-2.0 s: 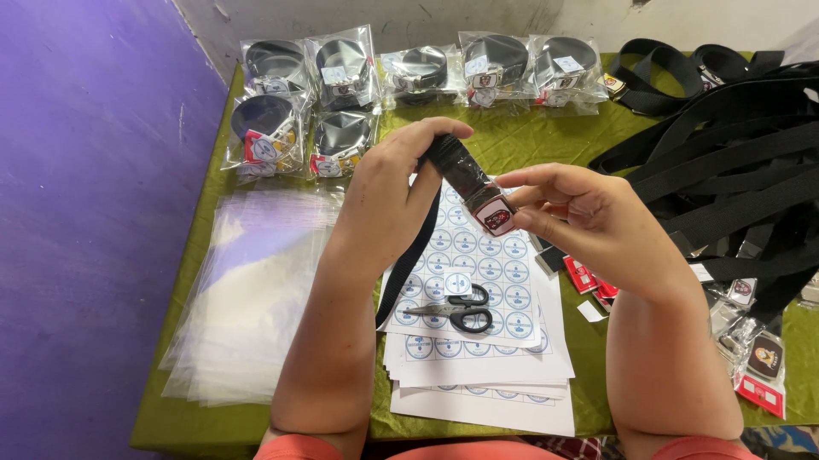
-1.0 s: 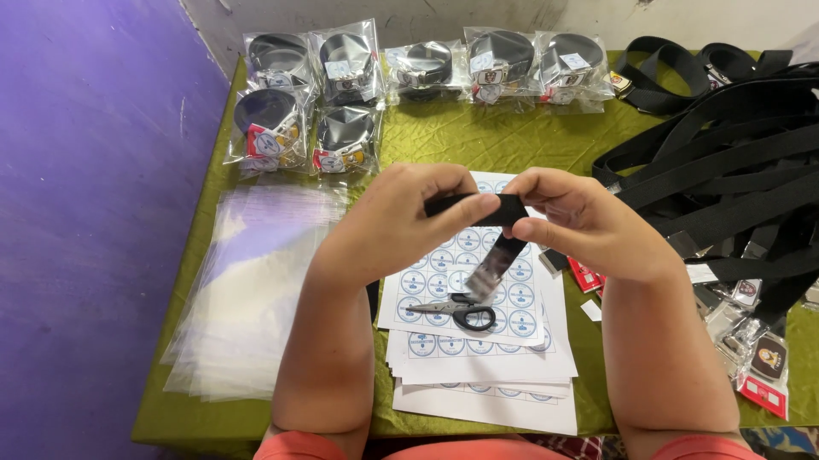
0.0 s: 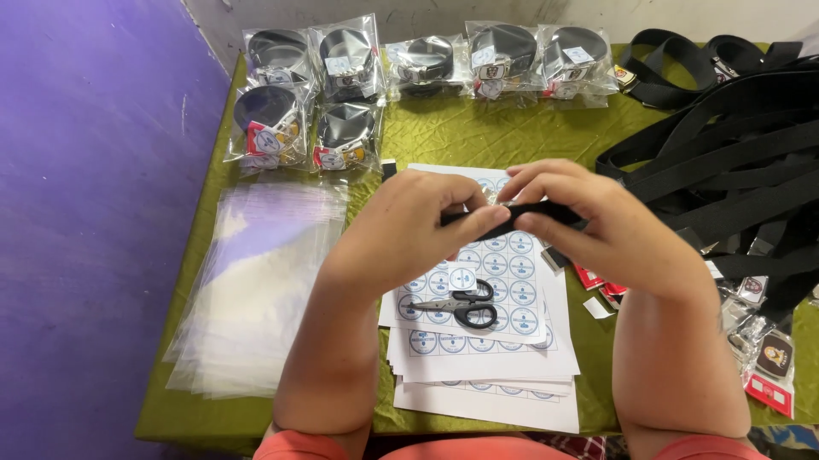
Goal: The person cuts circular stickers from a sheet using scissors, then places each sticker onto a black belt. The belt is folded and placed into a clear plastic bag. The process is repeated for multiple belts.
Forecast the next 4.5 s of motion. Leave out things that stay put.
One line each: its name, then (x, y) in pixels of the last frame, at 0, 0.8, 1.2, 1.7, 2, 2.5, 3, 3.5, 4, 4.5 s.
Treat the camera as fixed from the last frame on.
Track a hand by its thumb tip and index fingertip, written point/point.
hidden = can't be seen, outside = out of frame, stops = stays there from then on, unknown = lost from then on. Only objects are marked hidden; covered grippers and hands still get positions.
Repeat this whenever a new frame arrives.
black belt with metal buckle: (509, 217) (518, 188) (560, 162) (536, 239) (597, 220) (595, 212) (555, 201) (537, 209) (520, 158) (535, 169)
left hand: (503, 214)/(467, 240) (459, 202)/(436, 230) (424, 211)/(409, 204) (510, 220)/(511, 204) (488, 187)/(485, 169) (446, 188)/(461, 181) (519, 175)/(520, 176) (528, 200)/(519, 163) (410, 221)/(396, 198) (400, 227)/(406, 203)
right hand: (523, 223)/(516, 219) (581, 183)/(573, 176) (698, 140)/(696, 135) (532, 238)/(520, 179) (622, 200)/(617, 157) (630, 198)/(620, 157) (574, 183)/(561, 172) (563, 191)/(537, 160) (530, 261)/(507, 271) (551, 217)/(566, 191)

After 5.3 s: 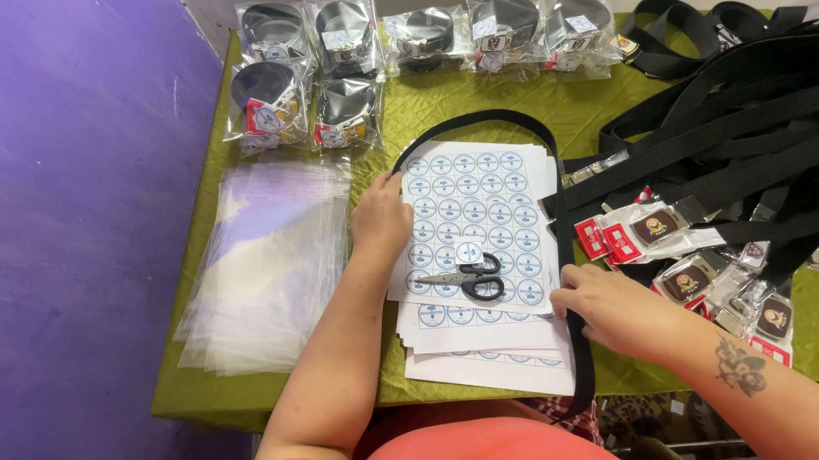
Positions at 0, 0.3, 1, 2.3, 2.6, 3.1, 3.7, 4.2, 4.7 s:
black belt with metal buckle: (537, 132) (542, 136) (513, 157) (496, 167) (504, 171) (503, 171) (511, 174) (489, 193) (470, 202)
left hand: (400, 205)/(398, 173) (397, 207)/(395, 172) (418, 214)/(418, 177) (429, 211)/(435, 199) (431, 205)/(434, 192) (439, 204)/(430, 198) (449, 212)/(438, 207) (449, 215)/(445, 193) (440, 221)/(446, 208)
right hand: (593, 322)/(568, 320) (584, 307)/(596, 309) (494, 220)/(488, 212) (514, 189)/(514, 188) (500, 200)/(504, 196) (507, 201)/(491, 193) (521, 176)/(518, 167) (522, 180)/(518, 176) (500, 210)/(485, 200)

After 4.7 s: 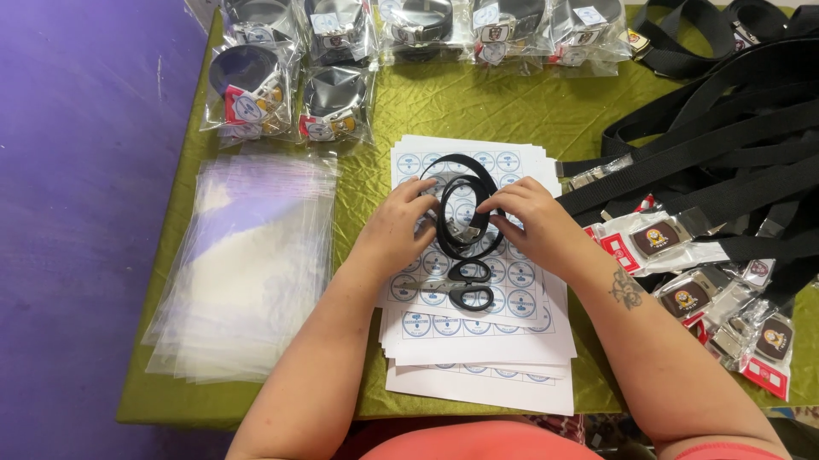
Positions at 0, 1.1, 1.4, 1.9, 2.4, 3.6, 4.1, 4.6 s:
black belt with metal buckle: (463, 207) (476, 185) (472, 187) (464, 185) (461, 183) (494, 148) (484, 178) (487, 185)
left hand: (431, 226)/(438, 212) (437, 212)/(439, 205) (447, 219)/(443, 212) (447, 211)/(464, 197) (447, 210)/(458, 201) (482, 227)/(450, 152) (446, 211)/(459, 200) (438, 209)/(449, 192)
right hand: (495, 216)/(480, 206) (497, 208)/(494, 196) (494, 204)/(489, 196) (484, 234)/(479, 191) (508, 210)/(501, 191) (515, 183)/(507, 174) (512, 199)/(518, 180) (478, 220)/(486, 204)

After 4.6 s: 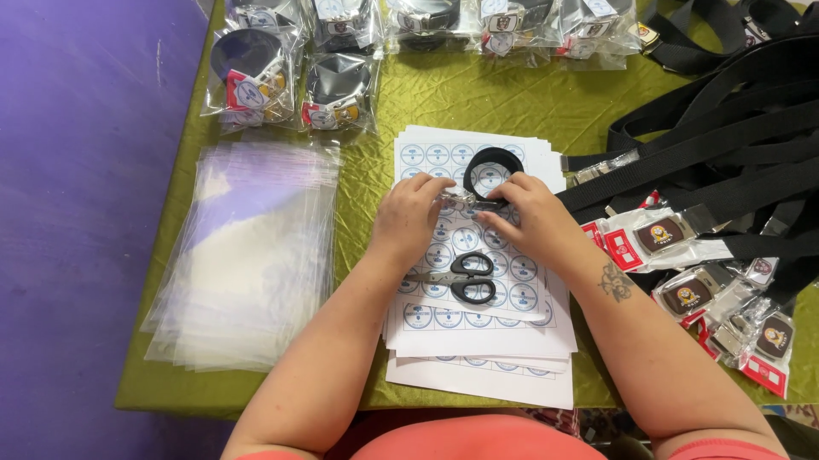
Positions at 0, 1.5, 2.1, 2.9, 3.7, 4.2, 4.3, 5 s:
black belt with metal buckle: (490, 178) (518, 165) (525, 165) (557, 124) (546, 135) (544, 133) (547, 140) (505, 180)
clear plastic bag: hidden (400, 172) (428, 172) (449, 161) (453, 165) (451, 161) (450, 159) (462, 139)
left hand: (440, 201)/(452, 184) (410, 217)/(421, 172) (507, 239)/(474, 207) (476, 203)/(482, 199) (447, 193)/(467, 188) (443, 199)/(451, 156) (441, 199)/(452, 154) (452, 184)/(468, 155)
right hand: (480, 213)/(488, 196) (508, 191)/(519, 179) (512, 196)/(522, 183) (539, 153)/(554, 152) (580, 135)/(568, 148) (585, 142)/(568, 144) (597, 152)/(577, 151) (529, 216)/(538, 204)

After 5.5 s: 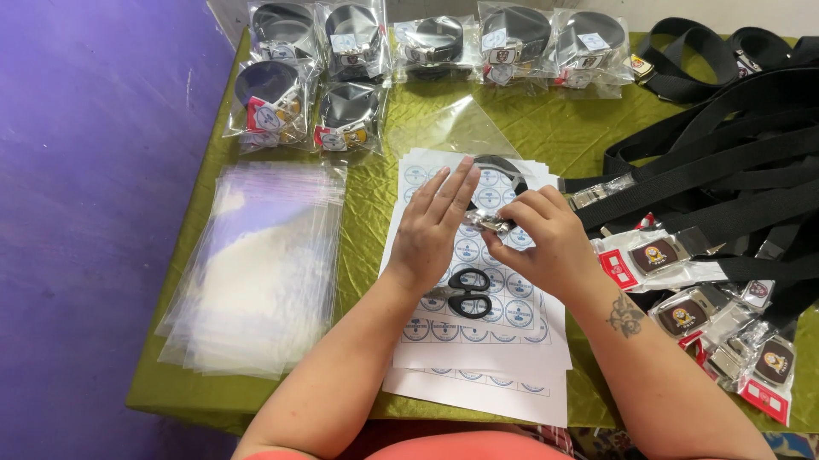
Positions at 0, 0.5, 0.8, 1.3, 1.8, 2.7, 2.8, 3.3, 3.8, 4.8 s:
black belt with metal buckle: (493, 192) (496, 174) (500, 172) (486, 180) (484, 182) (496, 180) (485, 180) (494, 175) (499, 175) (462, 186)
clear plastic bag: (463, 160) (472, 153) (473, 147) (481, 173) (481, 176) (488, 189) (486, 192) (508, 205) (526, 210) (495, 213)
left hand: (450, 204)/(477, 172) (491, 232)/(530, 213) (455, 214)/(383, 167) (488, 222)/(463, 183) (458, 203)/(467, 186) (456, 204)/(454, 185) (449, 197)/(445, 173) (479, 214)/(480, 199) (451, 195)/(470, 185) (411, 259)/(422, 222)
right hand: (492, 228)/(498, 216) (490, 217)/(503, 209) (487, 220)/(496, 202) (482, 225)/(488, 208) (478, 229)/(487, 207) (486, 224)/(488, 201) (479, 228)/(479, 202) (492, 220)/(488, 196) (493, 217)/(497, 196) (492, 231)/(479, 214)

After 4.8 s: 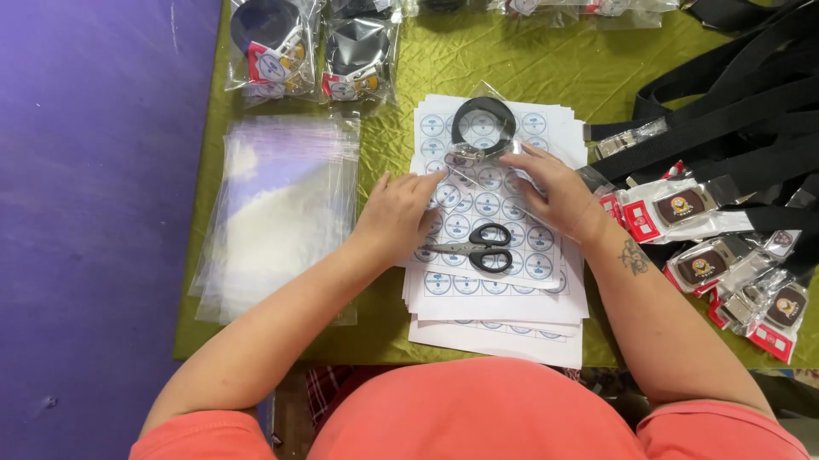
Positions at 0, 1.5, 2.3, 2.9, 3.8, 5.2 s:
clear plastic bag: (518, 160) (544, 131) stops
black-handled scissors: (473, 248) (481, 239) (557, 193) (495, 231) (487, 227) (485, 231)
small white sticker with round blue logo: hidden hidden (476, 213) (446, 182) (470, 204) (468, 203)
left hand: (431, 209)/(441, 171) (454, 211)/(447, 192) (492, 221)/(491, 207) (443, 190)/(440, 201) (461, 213)/(455, 224) (461, 212)/(456, 220)
right hand: (514, 178)/(500, 161) (501, 249)/(495, 234) (517, 225)/(523, 215) (483, 263)/(480, 258) (488, 260)/(469, 260) (482, 260)/(473, 265)

